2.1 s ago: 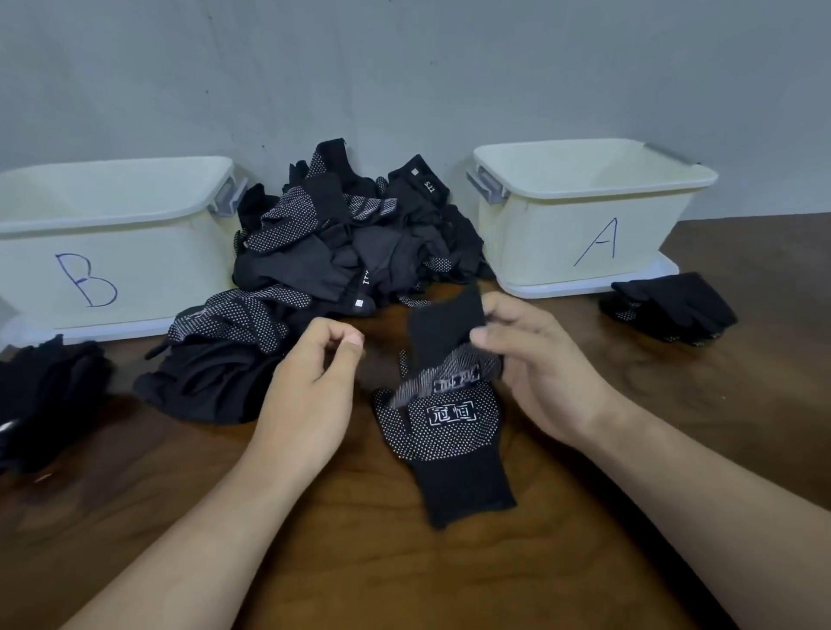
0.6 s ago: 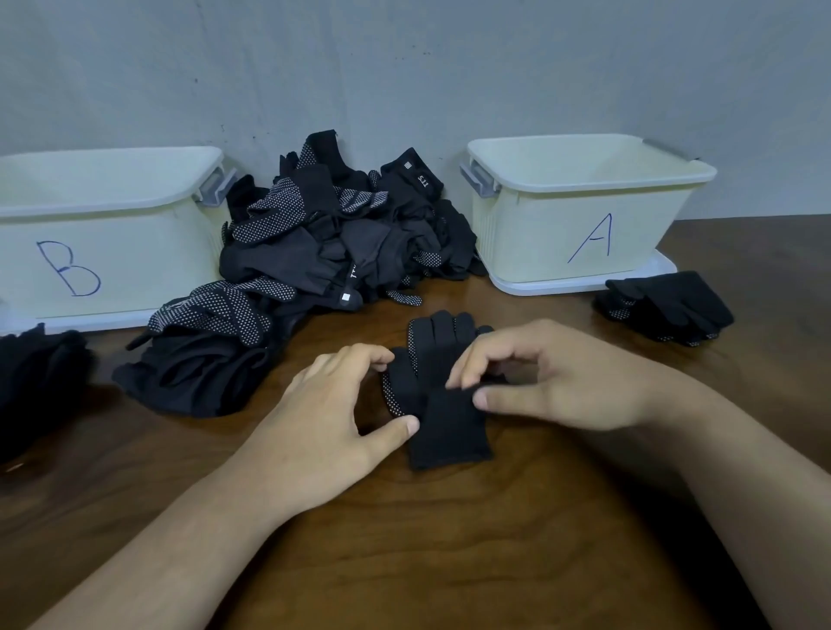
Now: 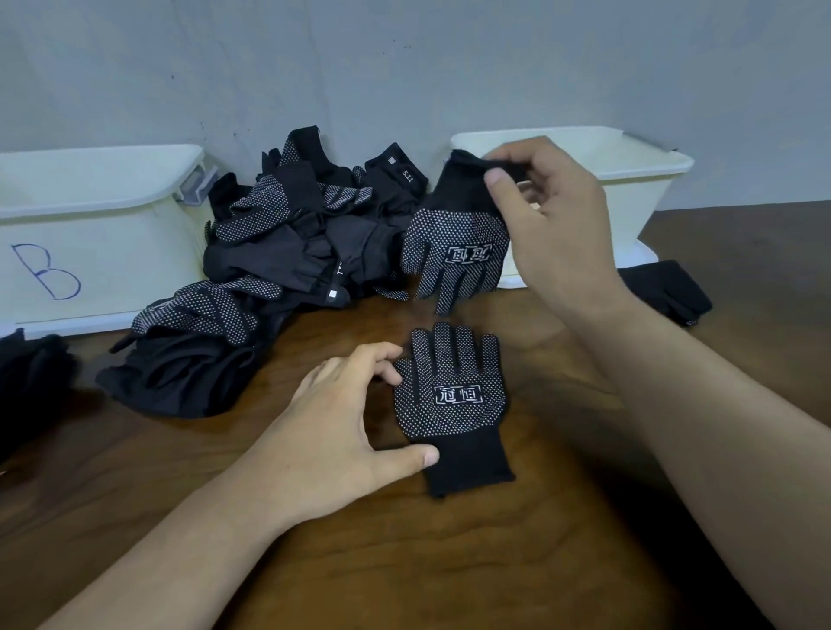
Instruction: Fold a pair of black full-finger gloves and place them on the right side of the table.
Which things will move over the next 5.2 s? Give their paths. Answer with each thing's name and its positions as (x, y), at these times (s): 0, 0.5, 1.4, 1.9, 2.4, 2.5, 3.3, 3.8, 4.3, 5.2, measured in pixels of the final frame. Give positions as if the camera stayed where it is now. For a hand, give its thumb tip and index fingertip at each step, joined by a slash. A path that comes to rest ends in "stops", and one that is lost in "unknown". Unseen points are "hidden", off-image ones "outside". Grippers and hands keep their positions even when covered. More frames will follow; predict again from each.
black full-finger glove with dotted palm: (460, 234) (448, 300) (438, 350) (438, 364) (440, 356) (439, 356) (444, 364) (443, 375) (446, 383) (454, 378)
left hand: (433, 466)/(407, 350) (435, 449)/(417, 372) (431, 422)/(396, 346) (428, 425)/(393, 339) (400, 388)/(409, 384) (399, 389)/(404, 389) (416, 425)/(397, 367) (399, 410)/(415, 393) (424, 416)/(429, 389) (447, 458)/(456, 438)
right hand: (497, 175)/(488, 164) (480, 261)/(469, 256) (459, 375)/(431, 365) (457, 410)/(436, 412) (465, 367)/(469, 382) (463, 368)/(467, 385) (458, 398)/(443, 403) (456, 423)/(440, 412) (456, 425)/(444, 409) (493, 325)/(498, 330)

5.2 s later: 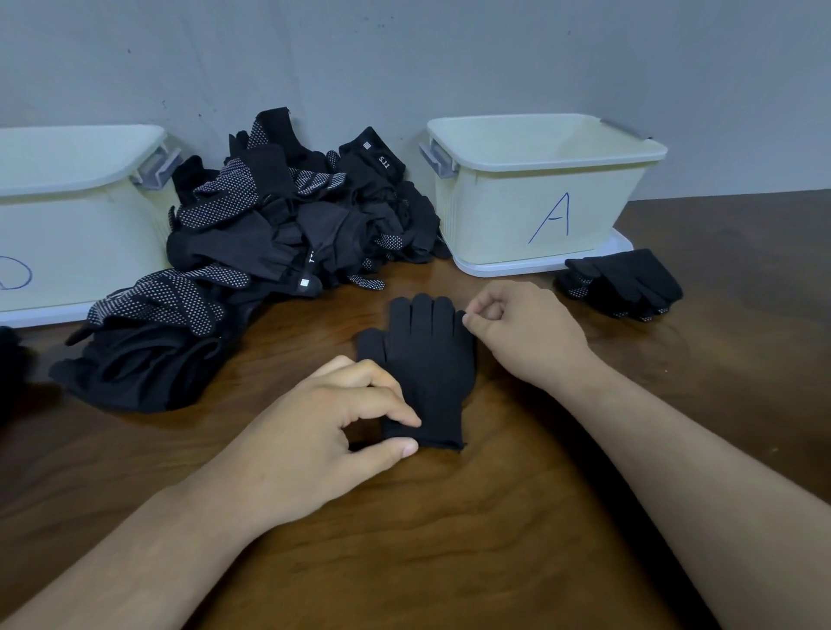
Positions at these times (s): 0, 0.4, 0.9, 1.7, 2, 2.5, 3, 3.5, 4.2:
black full-finger glove with dotted palm: (426, 368) (425, 367) (426, 366) (425, 371) (427, 375) (421, 382) (425, 370) (413, 352) (407, 378)
black full-finger glove with dotted palm: hidden hidden hidden hidden hidden hidden hidden (412, 364) (406, 384)
left hand: (416, 447)/(425, 427) (417, 446)/(427, 428) (415, 447)/(425, 427) (417, 447)/(424, 428) (419, 455)/(429, 430) (366, 380)/(385, 366) (414, 448)/(412, 432) (400, 395)/(400, 399) (394, 387)/(397, 379)
right hand: (468, 314)/(473, 319) (472, 302)/(464, 295) (446, 288)/(437, 288) (402, 299)/(407, 305) (416, 291)/(409, 284) (393, 341)/(387, 301) (470, 348)/(437, 353) (433, 413)/(417, 387) (420, 395)/(401, 375)

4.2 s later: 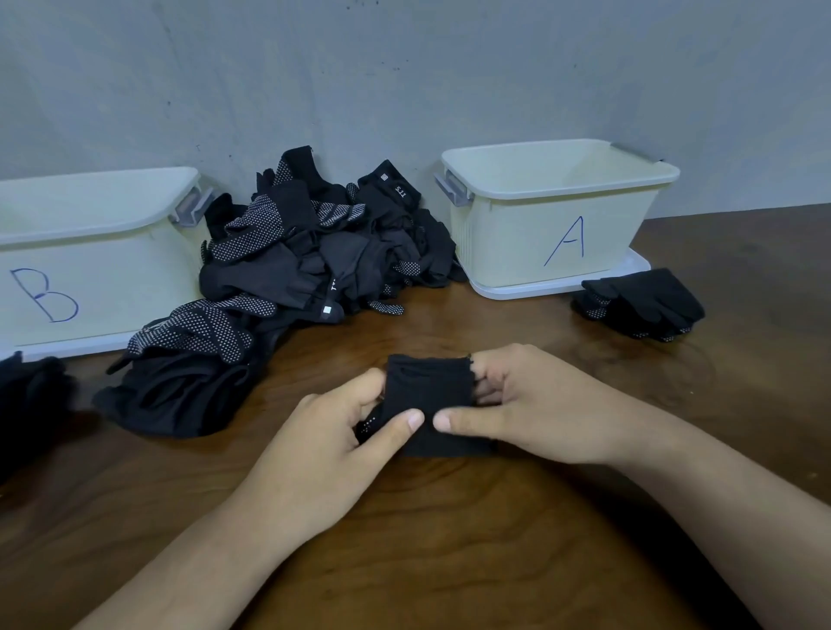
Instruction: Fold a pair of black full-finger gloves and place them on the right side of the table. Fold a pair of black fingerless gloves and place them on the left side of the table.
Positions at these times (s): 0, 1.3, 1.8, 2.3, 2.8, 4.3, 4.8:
black full-finger glove with dotted palm: (430, 403) (444, 403) (446, 370) (444, 369) (528, 304) (634, 292) (650, 289)
black full-finger glove with dotted palm: (430, 410) (444, 410) (443, 379) (444, 380) (529, 315) (634, 304) (650, 299)
left hand: (417, 412)/(419, 404) (429, 434)/(429, 424) (361, 342)/(400, 331) (375, 366)/(399, 346) (482, 296)/(477, 279) (590, 284)/(612, 281) (429, 368)/(448, 363)
right hand: (442, 420)/(423, 400) (441, 437)/(433, 400) (460, 343)/(450, 334) (453, 344)/(449, 299) (565, 290)/(572, 258) (694, 272)/(692, 253) (541, 316)/(526, 302)

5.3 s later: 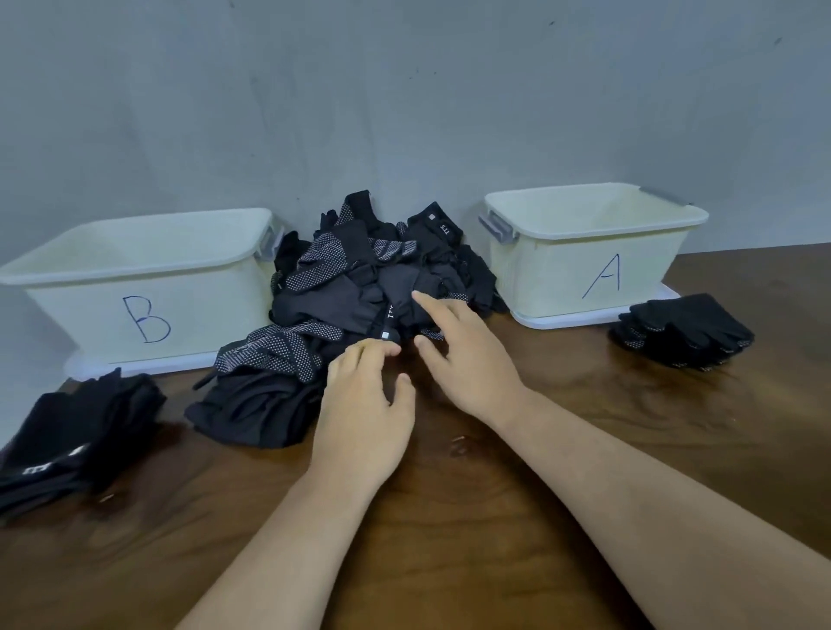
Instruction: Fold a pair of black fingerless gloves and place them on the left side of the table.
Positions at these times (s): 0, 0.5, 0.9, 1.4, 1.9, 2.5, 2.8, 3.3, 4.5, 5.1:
black fingerless glove: (409, 288) (455, 334) (453, 358) (465, 389) (470, 402) (467, 409) stops
left hand: (400, 371)/(399, 344) (417, 370)/(391, 325) (435, 355)/(404, 317) (439, 378)/(450, 378) (441, 378)/(447, 381) (467, 415)/(451, 368) (470, 428)/(446, 371) (420, 379)/(412, 402) (392, 410)/(414, 385) (414, 425)/(431, 404)
right hand: (419, 336)/(417, 291) (491, 368)/(481, 337) (512, 344)/(519, 327) (514, 374)/(482, 364) (502, 382)/(492, 386) (476, 420)/(465, 378) (481, 426)/(469, 372) stops

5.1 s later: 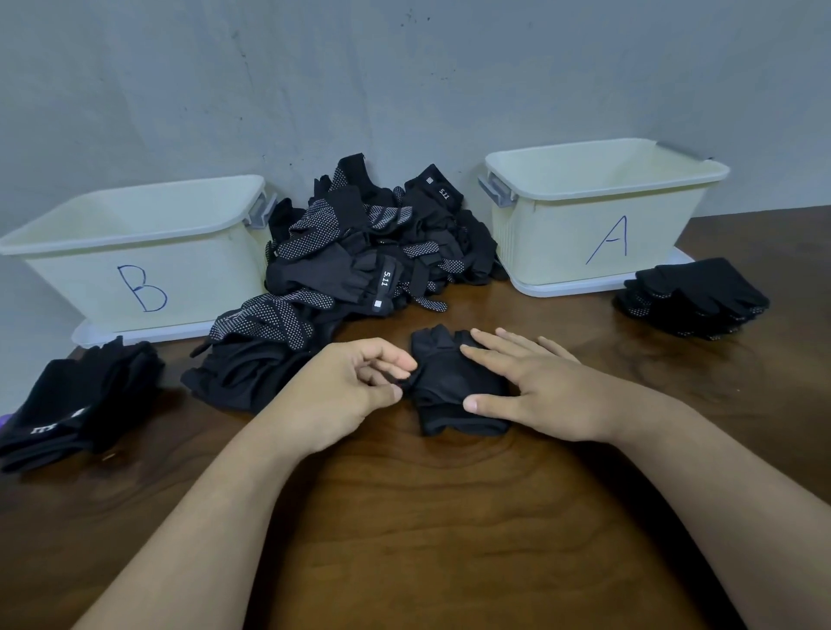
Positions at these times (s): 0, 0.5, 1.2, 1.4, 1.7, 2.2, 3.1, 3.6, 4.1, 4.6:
black fingerless glove with 5.11 logo: (335, 277) (335, 277) (335, 277) (335, 277) (335, 277) (335, 277) (335, 277) (335, 277) (335, 277) (313, 270)
left hand: (400, 392)/(416, 372) (429, 387)/(424, 381) (429, 360)/(429, 362) (423, 377)/(431, 377) (423, 387)/(423, 389) (374, 340)/(387, 369) (395, 350)/(378, 382) (388, 352)/(376, 370) (357, 324)/(363, 323) (313, 313)/(318, 301)
right hand: (465, 400)/(457, 344) (443, 391)/(426, 374) (446, 372)/(447, 370) (446, 379)/(442, 373) (440, 384)/(434, 374) (437, 394)/(435, 367) (438, 385)/(439, 339) (430, 387)/(435, 342) (414, 318)/(401, 300) (333, 284)/(333, 279)

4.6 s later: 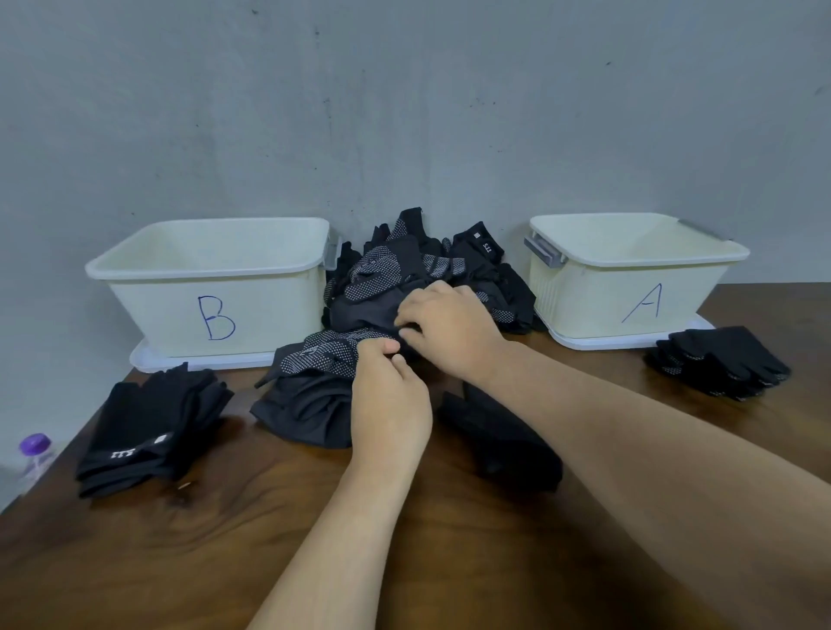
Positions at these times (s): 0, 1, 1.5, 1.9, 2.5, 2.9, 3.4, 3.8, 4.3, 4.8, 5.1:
black fingerless glove with 5.11 logo: (379, 312) (486, 317) (379, 298) (328, 323) (336, 340) stops
black fingerless glove with 5.11 logo: hidden hidden (437, 322) (426, 324) (445, 251) (500, 344) (514, 340) (522, 310) (528, 360) (525, 398) (526, 392)
left hand: (389, 354)/(392, 342) (414, 326)/(435, 314) (368, 313)/(356, 293) (378, 358)/(353, 313) (384, 350)/(365, 319) (496, 347)/(462, 302) (448, 340)/(458, 339) (511, 438)/(500, 417) (522, 431)/(504, 408) (488, 422)/(485, 414) (485, 438)/(483, 410)
right hand: (400, 327)/(396, 321) (506, 267)/(501, 279) (481, 271)/(473, 282) (454, 345)/(434, 314) (480, 233)/(479, 244) (466, 277)/(467, 310) (513, 309)/(499, 286) (519, 305)/(509, 286) (519, 357)/(515, 348) (572, 430)/(521, 416) (541, 429)/(521, 412)

